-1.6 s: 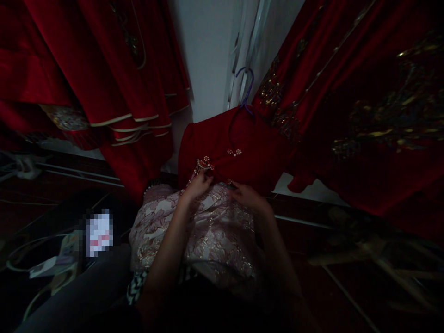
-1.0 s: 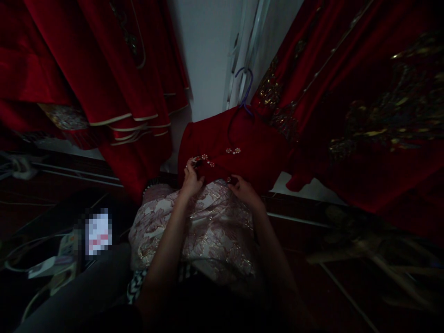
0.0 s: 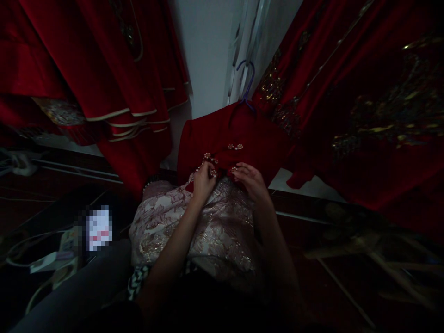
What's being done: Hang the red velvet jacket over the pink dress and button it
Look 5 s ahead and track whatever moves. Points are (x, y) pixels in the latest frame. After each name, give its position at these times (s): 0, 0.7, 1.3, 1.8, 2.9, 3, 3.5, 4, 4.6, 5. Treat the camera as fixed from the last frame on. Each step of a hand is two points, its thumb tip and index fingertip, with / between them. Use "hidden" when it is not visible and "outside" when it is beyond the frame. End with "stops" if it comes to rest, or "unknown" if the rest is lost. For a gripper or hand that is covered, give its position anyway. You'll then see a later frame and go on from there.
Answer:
left hand: (214, 175)/(214, 171) (219, 178)/(216, 178) (222, 180)/(218, 181) (221, 180)/(218, 181) (226, 184)/(220, 178) (224, 183)/(220, 178) (224, 183)/(222, 180) stops
right hand: (234, 173)/(235, 166) (224, 176)/(224, 173) (225, 176)/(222, 173) (224, 178)/(222, 172) (239, 177)/(235, 173) (236, 178)/(233, 174) (234, 179)/(230, 175) (228, 182)/(226, 175) (226, 183)/(224, 179) (225, 183)/(223, 179)

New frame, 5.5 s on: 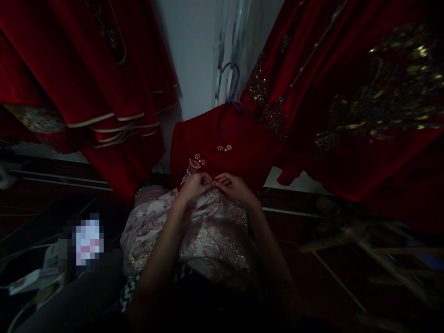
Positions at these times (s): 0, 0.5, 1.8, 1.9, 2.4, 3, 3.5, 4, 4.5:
red velvet jacket: (224, 145) (224, 146) (224, 146) (225, 147) (229, 148) (230, 151) (231, 130) (227, 131) (182, 172)
pink brocade dress: (193, 228) (193, 228) (193, 228) (193, 228) (193, 228) (193, 228) (193, 228) (193, 228) (207, 218)
left hand: (215, 185)/(212, 183) (213, 187)/(210, 185) (207, 164)/(205, 163) (216, 162)/(217, 163) (230, 152)/(227, 150) (227, 152)/(230, 151) (210, 146)/(206, 150) (195, 135)/(185, 132) (187, 127)/(185, 128)
right hand: (217, 184)/(215, 179) (216, 185)/(213, 182) (219, 197)/(218, 194) (220, 200)/(222, 197) (230, 205)/(230, 200) (241, 154)/(241, 146) (226, 140)/(245, 137) (264, 139)/(265, 137) (272, 134)/(269, 133)

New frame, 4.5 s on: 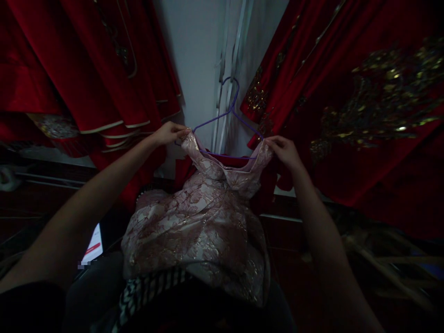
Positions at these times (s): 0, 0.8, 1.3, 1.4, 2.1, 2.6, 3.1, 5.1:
red velvet jacket: (232, 162) (232, 162) (232, 162) (232, 162) (232, 162) (232, 162) (232, 162) (184, 172)
left hand: (189, 134)/(188, 135) (225, 165)/(224, 167) (220, 173)/(221, 172) (220, 173)/(221, 172) (204, 142)/(204, 148) (173, 147)/(176, 150) (173, 144)/(176, 147) (194, 150)/(188, 156)
right hand: (269, 141)/(267, 140) (272, 156)/(269, 155) (289, 154)/(288, 155) (289, 153)/(287, 153) (271, 131)/(267, 129) (272, 130)/(267, 128) (271, 130)/(267, 130) (263, 132)/(262, 137)

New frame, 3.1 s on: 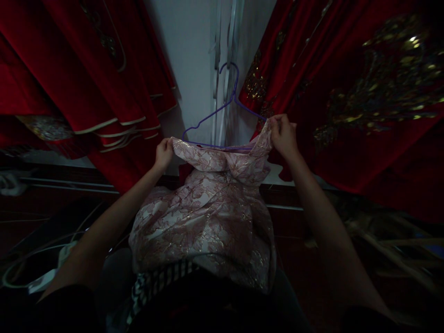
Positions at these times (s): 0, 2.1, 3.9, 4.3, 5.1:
red velvet jacket: (185, 172) (184, 167) (206, 137) (217, 136) (222, 139)
pink brocade dress: (211, 211) (211, 206) (207, 222) stops
left hand: (171, 139)/(175, 142) (193, 145)/(188, 151) (195, 120)/(194, 113) (195, 129)/(196, 119) (197, 129)/(200, 123)
right hand: (273, 118)/(269, 118) (264, 122)/(263, 127) (233, 125)/(235, 124) (285, 130)/(283, 122) (287, 124)/(278, 120)

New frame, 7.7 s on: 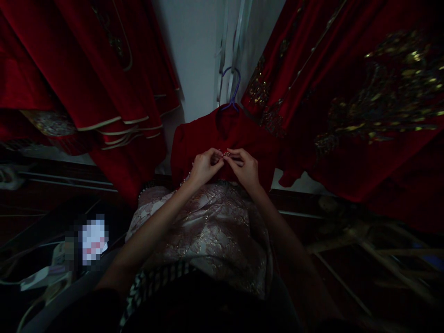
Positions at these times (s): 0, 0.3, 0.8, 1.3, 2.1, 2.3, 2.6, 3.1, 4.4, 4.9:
left hand: (223, 160)/(223, 157) (223, 160)/(225, 158) (224, 160)/(226, 159) (224, 162)/(226, 163) (227, 170)/(225, 169) (228, 163)/(227, 163) (221, 159)/(218, 158) (225, 183)/(223, 186) (198, 163)/(196, 159) (196, 163)/(195, 160)
right hand: (227, 158)/(227, 153) (227, 158)/(228, 152) (227, 158)/(227, 150) (230, 179)/(232, 166) (242, 192)/(237, 186) (247, 183)/(251, 165) (238, 195)/(241, 169) (223, 188)/(226, 178) (200, 161)/(201, 158) (200, 161)/(200, 158)

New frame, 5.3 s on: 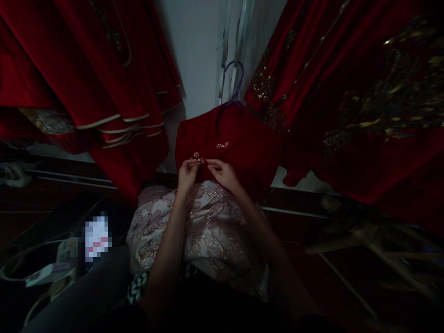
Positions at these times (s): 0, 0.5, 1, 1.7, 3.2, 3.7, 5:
left hand: (199, 164)/(198, 162) (200, 181)/(197, 176) (200, 171)/(195, 170) (213, 184)/(211, 174) (215, 182)/(212, 182) (218, 185)/(213, 181) (203, 162)/(205, 163)
right hand: (209, 167)/(204, 162) (220, 182)/(219, 176) (223, 181)/(224, 176) (219, 183)/(221, 179) (220, 178)/(220, 177) (228, 175)/(228, 175) (224, 194)/(222, 191)

